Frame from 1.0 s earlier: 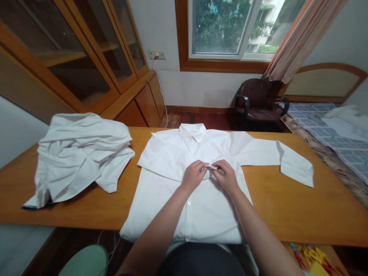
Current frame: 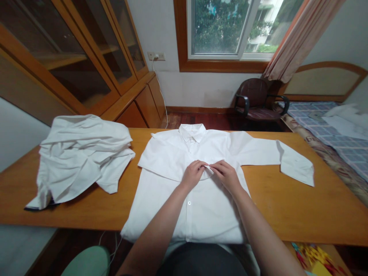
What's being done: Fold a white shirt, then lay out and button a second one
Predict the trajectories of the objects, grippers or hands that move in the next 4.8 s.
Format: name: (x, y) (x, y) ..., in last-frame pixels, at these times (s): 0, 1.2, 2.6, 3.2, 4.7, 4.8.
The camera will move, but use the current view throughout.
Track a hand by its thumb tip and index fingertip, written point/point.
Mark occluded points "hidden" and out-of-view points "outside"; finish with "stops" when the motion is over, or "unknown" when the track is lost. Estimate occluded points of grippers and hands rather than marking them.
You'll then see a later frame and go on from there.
left hand: (204, 168)/(208, 167) (209, 172)/(206, 171) (196, 187)/(208, 183) (195, 202)/(200, 180) (153, 158)/(152, 153) (151, 154)/(150, 150)
right hand: (212, 168)/(209, 167) (219, 158)/(217, 158) (221, 172)/(219, 168) (227, 189)/(220, 178) (226, 184)/(229, 182) (222, 180)/(226, 180)

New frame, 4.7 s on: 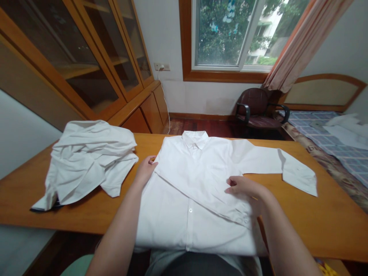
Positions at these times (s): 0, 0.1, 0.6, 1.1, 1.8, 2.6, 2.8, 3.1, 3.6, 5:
white button-up shirt: (194, 191) (192, 189) (189, 186) (188, 187) (188, 187) (186, 188) (186, 188) (185, 188) (185, 189) (186, 200)
left hand: (156, 163)/(155, 158) (154, 159)/(154, 154) (153, 156)/(150, 153) (158, 161)/(154, 153) (148, 164)/(152, 157) (171, 160)/(172, 154) (169, 157)/(169, 150) (164, 154)/(165, 147) (166, 151)/(168, 145) (179, 158)/(180, 151)
right hand: (227, 191)/(231, 189) (224, 187)/(228, 187) (221, 176)/(224, 179) (227, 189)/(230, 191) (225, 191)/(229, 193) (227, 206)/(220, 187) (228, 208)/(220, 188) (224, 207)/(216, 189) (212, 180)/(209, 171) (209, 176)/(210, 171)

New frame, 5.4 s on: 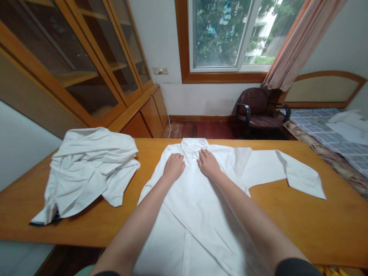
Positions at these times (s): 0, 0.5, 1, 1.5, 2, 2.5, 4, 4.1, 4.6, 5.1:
white button-up shirt: (191, 212) (191, 208) (191, 206) (191, 205) (191, 206) (191, 206) (191, 200) stops
left hand: (183, 162)/(185, 157) (185, 152)/(183, 145) (184, 152)/(181, 145) (183, 151)/(180, 144) (181, 154)/(182, 148) (188, 161)/(187, 153) unknown
right hand: (198, 160)/(199, 152) (213, 153)/(217, 146) (213, 156)/(213, 149) (207, 152)/(210, 145) (215, 153)/(214, 147) (201, 161)/(202, 153) (211, 154)/(214, 146) (215, 154)/(218, 146) (202, 163)/(203, 154) (197, 167)/(196, 158)

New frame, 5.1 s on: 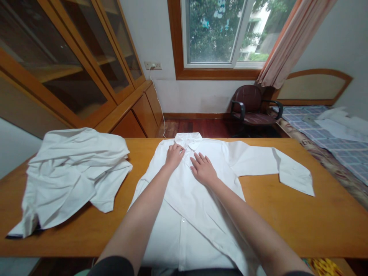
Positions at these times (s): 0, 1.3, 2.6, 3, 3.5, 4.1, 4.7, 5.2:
white button-up shirt: (186, 201) (186, 201) (187, 200) (185, 197) stops
left hand: (185, 151)/(184, 151) (185, 145)/(184, 146) (188, 161)/(189, 156) (180, 172)/(180, 162) (179, 169)/(178, 159) (179, 168)/(177, 158) (189, 185)/(191, 176) (187, 204)/(188, 180)
right hand: (192, 167)/(191, 158) (192, 168)/(190, 159) (206, 162)/(207, 153) (213, 163)/(210, 156) (230, 172)/(228, 163) (274, 173)/(283, 172) (252, 167)/(251, 163) (189, 185)/(189, 183)

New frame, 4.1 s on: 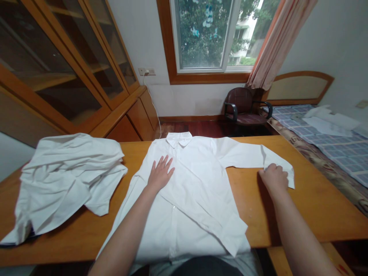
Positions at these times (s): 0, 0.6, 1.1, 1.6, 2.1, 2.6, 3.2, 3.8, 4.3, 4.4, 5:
white button-up shirt: (178, 192) (179, 194) (179, 194) (178, 194) (178, 194) (181, 194) (185, 191) (189, 191) (189, 193) stops
left hand: (173, 169)/(172, 159) (183, 184)/(186, 175) (179, 200)/(182, 179) (144, 188)/(147, 183) (118, 194)/(122, 187) (134, 191)/(136, 185) (147, 185)/(147, 183) (149, 192)/(150, 187) (151, 197)/(142, 185) (152, 199)/(141, 185) (151, 199)/(145, 186)
right hand: (263, 169)/(272, 167) (241, 163)/(240, 159) (180, 182)/(181, 181) (206, 176)/(204, 180) (206, 183)/(201, 175) (219, 173)/(217, 168) (216, 167)/(217, 163) (221, 165)/(221, 162) (221, 170)/(223, 160) (222, 169)/(223, 160) (174, 205)/(170, 186)

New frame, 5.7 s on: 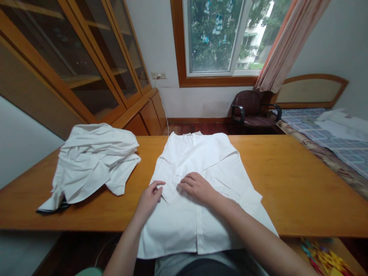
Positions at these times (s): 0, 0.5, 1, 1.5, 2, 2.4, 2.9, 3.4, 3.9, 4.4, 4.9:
left hand: (163, 189)/(165, 185) (167, 187)/(171, 186) (167, 196)/(169, 194) (162, 194)/(168, 193) (165, 187)/(166, 189) (165, 184)/(169, 181) (162, 182)/(164, 177) (166, 184)/(164, 188) (168, 180)/(166, 185) (169, 182)/(167, 185) (169, 183)/(169, 187)
right hand: (183, 190)/(178, 187) (176, 194)/(178, 195) (177, 192)/(177, 190) (177, 190)/(177, 189) (176, 190)/(175, 190) (172, 195)/(171, 194) (171, 196)/(169, 192) (172, 190)/(174, 191) (172, 186)/(171, 184) stops

